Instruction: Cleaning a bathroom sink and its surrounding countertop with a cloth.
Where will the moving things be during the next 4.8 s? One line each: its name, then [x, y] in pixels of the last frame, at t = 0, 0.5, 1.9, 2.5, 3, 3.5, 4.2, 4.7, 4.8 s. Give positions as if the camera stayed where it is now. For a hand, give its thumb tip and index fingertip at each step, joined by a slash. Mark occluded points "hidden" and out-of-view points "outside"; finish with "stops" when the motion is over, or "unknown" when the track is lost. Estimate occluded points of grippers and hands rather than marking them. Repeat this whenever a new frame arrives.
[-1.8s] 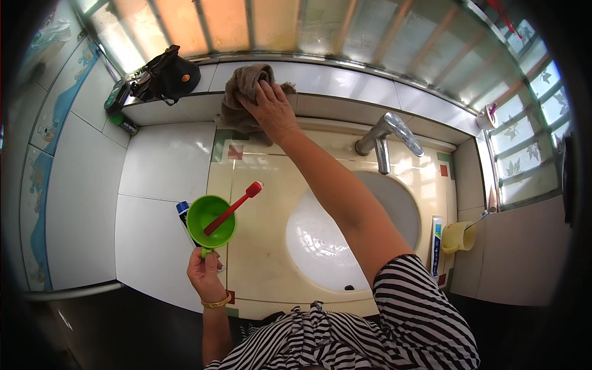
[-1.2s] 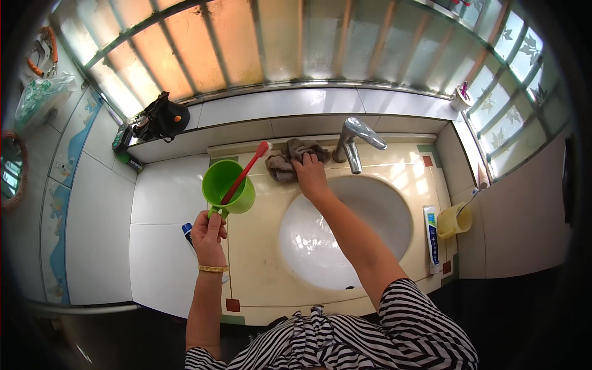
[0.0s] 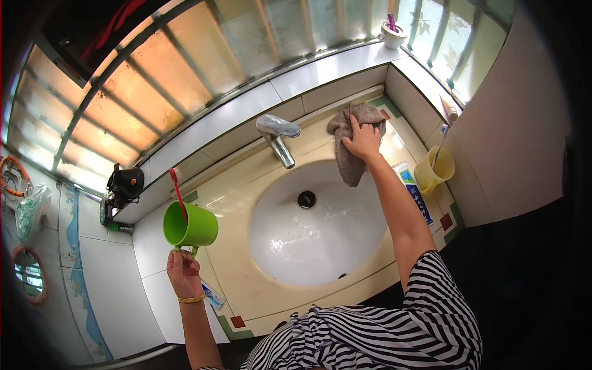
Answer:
gray-brown cleaning cloth: [350, 137] [301, 141] [333, 193] [296, 123] [282, 115] [308, 72] [308, 92] [310, 100] [310, 103]
green cup with red toothbrush: [191, 226] [301, 192] [400, 121] stops
left hand: [175, 251]/[181, 255] [257, 218]/[263, 224] [268, 223]/[258, 208] [264, 269]/[228, 260] [265, 270]/[228, 259] unknown
right hand: [343, 139]/[351, 116] [293, 155]/[291, 148] [343, 188]/[334, 162] [305, 110]/[297, 103] [291, 112]/[294, 99] [299, 77]/[302, 72] [297, 80]/[291, 78] [301, 85]/[296, 84] [302, 87]/[298, 86]

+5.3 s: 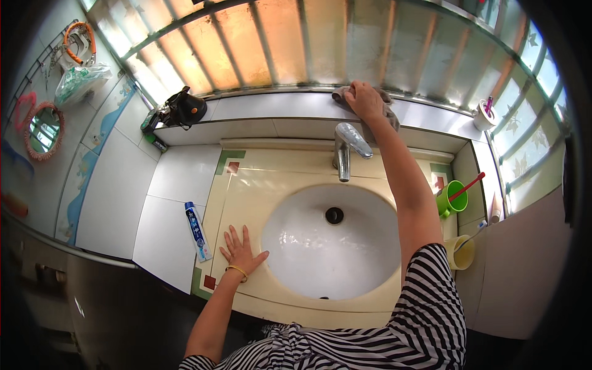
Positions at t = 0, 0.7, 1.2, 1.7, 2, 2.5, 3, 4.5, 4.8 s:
gray-brown cleaning cloth: [363, 105] [342, 138] [372, 185] [338, 210] [300, 177] [290, 158] [253, 188] [401, 283] [370, 289]
right hand: [347, 95]/[353, 90] [351, 117]/[348, 117] [373, 160]/[375, 156] [330, 191]/[334, 182] [306, 156]/[311, 141] [287, 165]/[291, 158] [266, 200]/[259, 187] [416, 284]/[416, 272] [379, 299]/[382, 286]

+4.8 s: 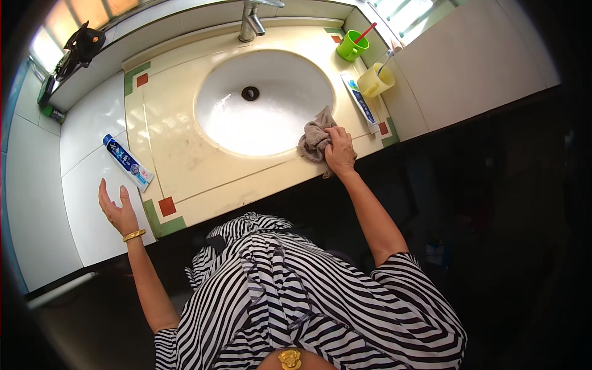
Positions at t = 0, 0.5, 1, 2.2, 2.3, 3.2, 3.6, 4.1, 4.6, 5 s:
gray-brown cleaning cloth: [316, 139] [201, 200] [213, 178] [126, 82] [122, 83] [99, 106] [89, 110] [82, 133] [94, 209] [126, 283]
blue toothpaste tube with blue cap: [128, 162] [128, 162] [134, 144] [128, 239] [126, 240] [115, 253] [114, 259] [110, 271] [113, 293] [115, 301]
left hand: [123, 185]/[104, 179] [151, 157]/[116, 154] [155, 153]/[118, 152] [135, 251]/[123, 240] [133, 253]/[121, 242] [119, 264]/[111, 254] [118, 270]/[110, 261] [113, 279]/[105, 271] [112, 299]/[109, 293] [116, 307]/[110, 304]
right hand: [329, 145]/[326, 131] [228, 203]/[213, 191] [232, 187]/[222, 163] [126, 81]/[129, 76] [122, 82]/[125, 77] [88, 108]/[87, 99] [75, 119]/[75, 116] [71, 133]/[70, 131] [83, 222]/[80, 222] [121, 286]/[114, 285]

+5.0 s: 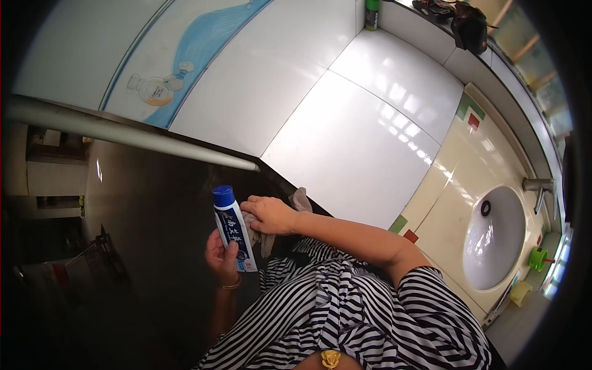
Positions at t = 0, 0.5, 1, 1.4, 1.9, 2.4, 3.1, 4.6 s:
gray-brown cleaning cloth: [264, 225] [346, 120] [357, 147] [464, 181] [410, 132] [379, 72] [486, 165] [373, 207]
blue toothpaste tube with blue cap: [234, 228] [241, 237] [296, 156] [309, 122] [308, 105] [303, 112] stops
left hand: [235, 242]/[224, 225] [240, 247]/[231, 231] [290, 161]/[284, 142] [302, 121]/[298, 107] [309, 122]/[303, 96] unknown
right hand: [255, 221]/[246, 208] [338, 114]/[342, 92] [368, 134]/[363, 118] [477, 182]/[487, 172] [412, 138]/[424, 122] [364, 77]/[372, 58] [483, 153]/[496, 152] [355, 214]/[366, 195]

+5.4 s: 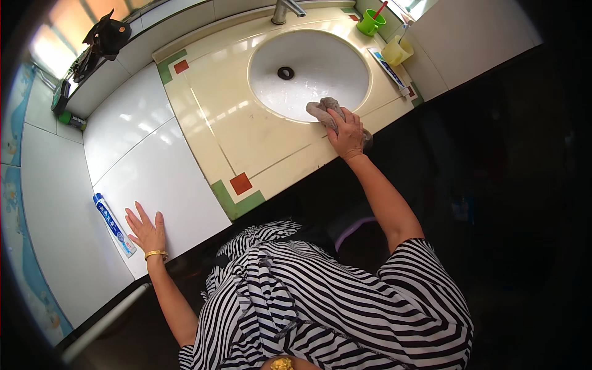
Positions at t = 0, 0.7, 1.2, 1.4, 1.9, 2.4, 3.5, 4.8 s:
gray-brown cleaning cloth: [331, 116] [286, 55] [332, 80] [312, 120] [307, 62] [296, 85] [343, 92] [314, 128]
left hand: [159, 213]/[136, 203] [218, 127]/[191, 118] unknown
right hand: [329, 129]/[330, 111] [296, 64]/[292, 64] [333, 91]/[333, 85] [320, 120]/[307, 117] [320, 69]/[310, 62] [308, 77]/[298, 78] [351, 89]/[348, 90] [325, 124]/[314, 131]

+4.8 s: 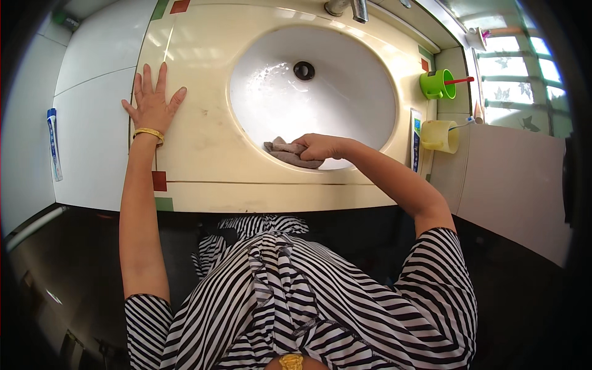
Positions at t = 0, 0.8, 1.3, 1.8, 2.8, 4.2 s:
gray-brown cleaning cloth: [291, 153] [277, 155] [254, 55] [287, 58] [335, 48] [300, 71]
right hand: [304, 157]/[290, 154] [296, 162]/[272, 158] [258, 58]/[252, 51] [306, 56]/[292, 56] [338, 43]/[338, 39] [295, 66]/[307, 61]

